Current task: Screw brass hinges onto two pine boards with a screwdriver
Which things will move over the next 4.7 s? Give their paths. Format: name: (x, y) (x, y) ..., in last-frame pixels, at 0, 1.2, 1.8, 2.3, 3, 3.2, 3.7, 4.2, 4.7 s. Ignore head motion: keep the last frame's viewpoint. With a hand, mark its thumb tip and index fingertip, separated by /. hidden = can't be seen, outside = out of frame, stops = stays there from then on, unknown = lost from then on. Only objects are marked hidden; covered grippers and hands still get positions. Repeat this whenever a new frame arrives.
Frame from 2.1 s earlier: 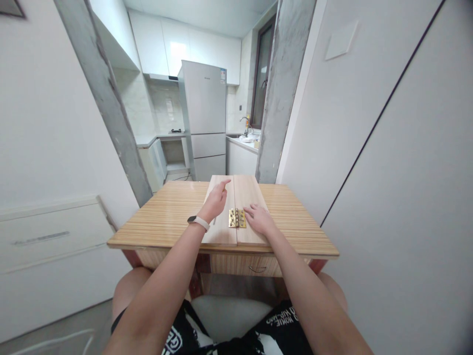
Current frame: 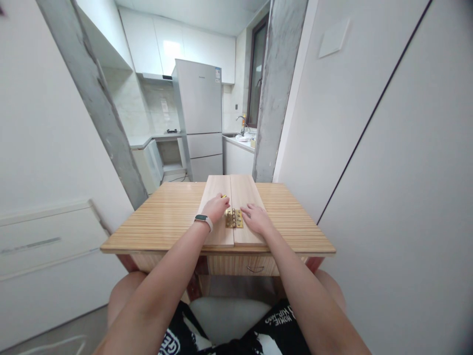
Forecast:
left hand: (229, 205)/(227, 207) (220, 188)/(218, 183) (224, 189)/(223, 184) (226, 189)/(227, 184) (231, 191)/(236, 183) stops

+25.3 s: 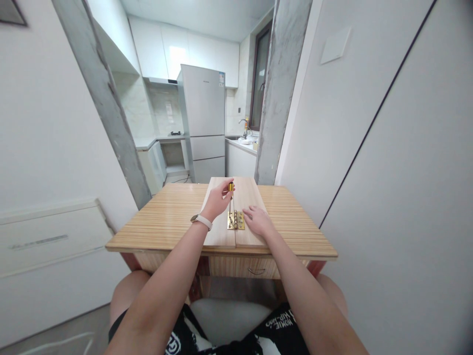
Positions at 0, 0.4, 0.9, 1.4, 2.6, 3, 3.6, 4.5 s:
yellow and black screwdriver: (231, 196) (229, 197) (227, 197) (228, 197) (228, 196) (221, 192) hidden hidden
left hand: (232, 192)/(234, 180) (232, 193)/(235, 181) (232, 193)/(232, 181) (233, 194)/(233, 184) (232, 192)/(231, 181) (224, 185)/(225, 177) (229, 213)/(232, 214) (216, 203)/(215, 205)

